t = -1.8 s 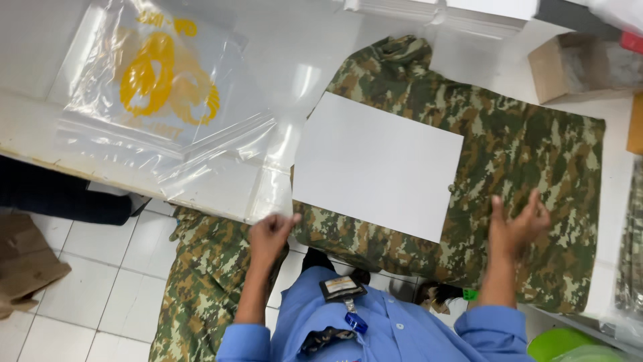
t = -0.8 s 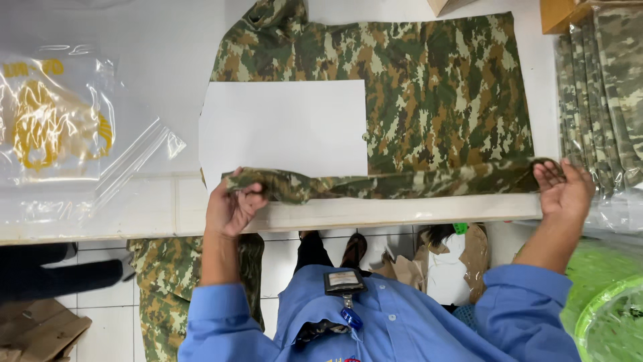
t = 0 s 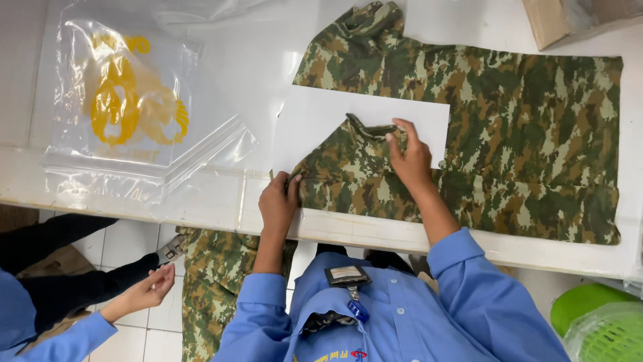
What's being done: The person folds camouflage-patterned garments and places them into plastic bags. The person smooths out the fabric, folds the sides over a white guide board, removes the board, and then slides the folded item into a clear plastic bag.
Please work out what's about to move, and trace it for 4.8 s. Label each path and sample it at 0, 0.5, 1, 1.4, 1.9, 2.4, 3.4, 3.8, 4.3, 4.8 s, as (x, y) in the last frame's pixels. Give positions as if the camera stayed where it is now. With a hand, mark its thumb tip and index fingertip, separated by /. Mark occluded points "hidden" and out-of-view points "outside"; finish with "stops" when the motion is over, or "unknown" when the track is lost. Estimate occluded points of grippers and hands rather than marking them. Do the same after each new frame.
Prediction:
camouflage T-shirt: (452, 151) (451, 150) (449, 146) (444, 175) (448, 177) (455, 170) (456, 167) (448, 172) (427, 177) (443, 172)
left hand: (300, 183)/(291, 190) (314, 133)/(308, 140) (347, 50)/(335, 52) (319, 156)/(310, 152) (350, 118)/(341, 106) (300, 187)/(293, 183) (314, 152)/(313, 160) (317, 156)/(310, 156) (309, 159)/(306, 156) (315, 160)/(311, 155)
right hand: (391, 147)/(395, 129) (561, 169)/(570, 166) (605, 73)/(606, 63) (613, 194)/(612, 190) (577, 143)/(593, 128) (369, 145)/(365, 140) (323, 164)/(318, 161) (491, 141)/(498, 118) (583, 16)/(594, 0) outside

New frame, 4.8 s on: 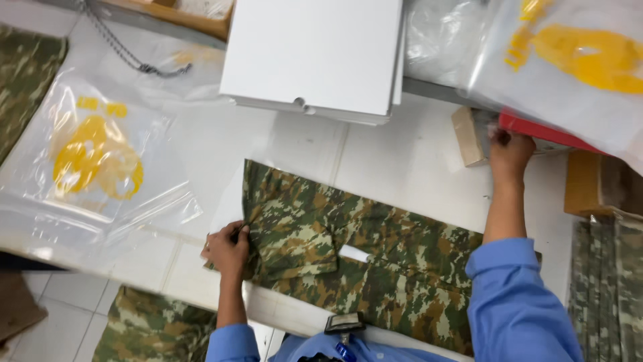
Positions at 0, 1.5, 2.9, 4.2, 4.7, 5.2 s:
camouflage T-shirt: (377, 261) (379, 243) (372, 246) (344, 248) (343, 248) (342, 255)
small clear plastic clip: (494, 132) (223, 234) (231, 239) hidden hidden hidden
left hand: (247, 234)/(245, 228) (244, 237)/(232, 241) (211, 281)/(226, 261) (274, 193)/(270, 196) (278, 193)/(281, 188) (277, 198)/(280, 195)
right hand: (498, 138)/(491, 134) (254, 219)/(244, 229) unknown

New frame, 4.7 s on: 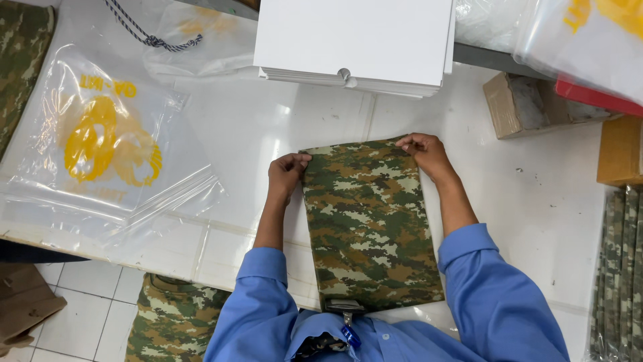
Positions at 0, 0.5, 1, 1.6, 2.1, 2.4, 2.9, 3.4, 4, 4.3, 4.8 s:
camouflage T-shirt: (370, 223) (371, 230) (372, 226) (389, 220) (423, 206) (418, 209) (425, 211) stops
white guide board: (265, 177) (265, 177) (265, 177) (343, 150) (394, 284) stops
clear plastic bag with yellow logo: (593, 30) (593, 30) (593, 30) (593, 30) (593, 30) (593, 30) outside outside (361, 169) (309, 186) (310, 198)
left hand: (309, 170)/(312, 164) (313, 174)/(315, 171) (308, 165)/(304, 166) (308, 191)/(302, 186) (368, 273)/(365, 267) (364, 270)/(362, 264) (589, 133)/(601, 118) outside (339, 200)/(353, 179) (240, 204)/(193, 203) (394, 268)/(379, 243)
right hand: (402, 153)/(399, 148) (415, 165)/(414, 165) (408, 147)/(409, 148) (378, 149)/(391, 146) (369, 271)/(355, 256) (435, 235)/(432, 218) (630, 47)/(632, 52) outside (484, 209)/(477, 183) (412, 215)/(396, 205) (385, 224)/(389, 226)

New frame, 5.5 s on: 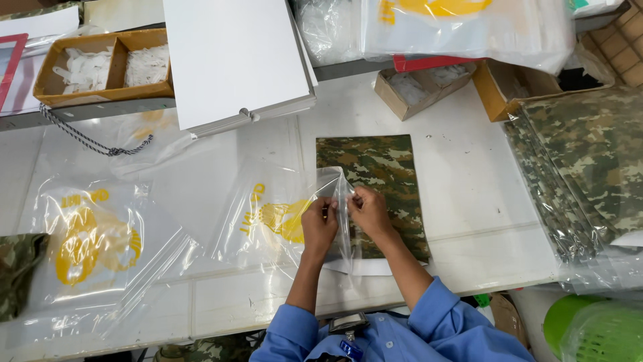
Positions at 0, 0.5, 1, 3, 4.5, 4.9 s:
clear plastic bag with yellow logo: (286, 221) (301, 212) (298, 198) (412, 156) (281, 162) (307, 123)
left hand: (335, 208)/(335, 206) (318, 210)/(317, 201) (338, 186)/(341, 164) (499, 271)/(531, 252) (289, 232)/(279, 208) (288, 187)/(293, 168)
right hand: (349, 203)/(351, 201) (372, 193)/(369, 188) (363, 198)/(349, 190) (424, 172)/(395, 165) (309, 203)/(307, 179) (353, 157)/(357, 139)

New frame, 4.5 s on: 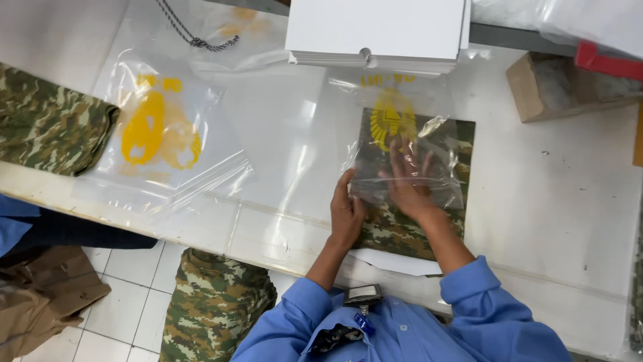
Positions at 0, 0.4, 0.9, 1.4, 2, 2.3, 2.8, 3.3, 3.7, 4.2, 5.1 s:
clear plastic bag with yellow logo: (400, 136) (419, 103) (445, 106) (415, 104) (401, 100) (412, 104) (414, 104) (421, 107) (418, 105) (395, 108) (412, 202)
left hand: (357, 202)/(357, 174) (366, 149)/(378, 131) (372, 120)/(369, 96) (338, 143)/(322, 136) (344, 135)/(343, 136) (352, 137)/(352, 135) (361, 126)/(354, 130) (366, 125)/(356, 120) (364, 128)/(360, 117) (341, 153)/(343, 142) (327, 301)/(333, 304)
right hand: (385, 177)/(393, 151) (454, 145)/(465, 124) (436, 186)/(448, 149) (352, 150)/(351, 124) (345, 125)/(343, 123) (347, 123)/(345, 122) (362, 121)/(358, 122) (365, 118)/(363, 120) (386, 129)/(382, 126) (452, 152)/(450, 151) (481, 297)/(471, 294)

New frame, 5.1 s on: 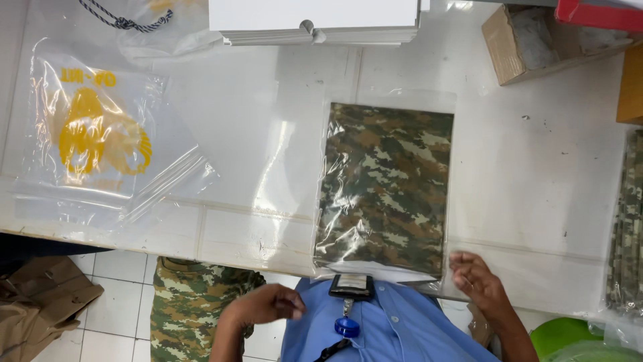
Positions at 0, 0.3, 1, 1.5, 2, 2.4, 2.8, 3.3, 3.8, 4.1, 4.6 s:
camouflage T-shirt: (385, 188) (392, 182) (365, 196) (411, 149) outside outside hidden hidden hidden hidden hidden
white guide board: (380, 274) (386, 265) (372, 280) (438, 221) outside outside hidden hidden hidden hidden hidden
clear plastic bag with yellow logo: (386, 188) (392, 186) (366, 203) (412, 158) outside outside hidden hidden hidden hidden hidden
second camouflage garment: (196, 310) (196, 310) (196, 310) (196, 310) (196, 310) (196, 310) (196, 310) (196, 310) (194, 321) (173, 334) (188, 314)
left hand: (301, 305)/(308, 307) (335, 228)/(326, 222) (329, 278)/(318, 251) (382, 283)/(376, 245) (629, 266)/(619, 230) outside outside outside/(217, 357) outside outside (188, 334)/(197, 333)
right hand: (459, 283)/(449, 279) (438, 234)/(434, 229) (423, 284)/(436, 257) (433, 228)/(439, 240) outside outside unknown

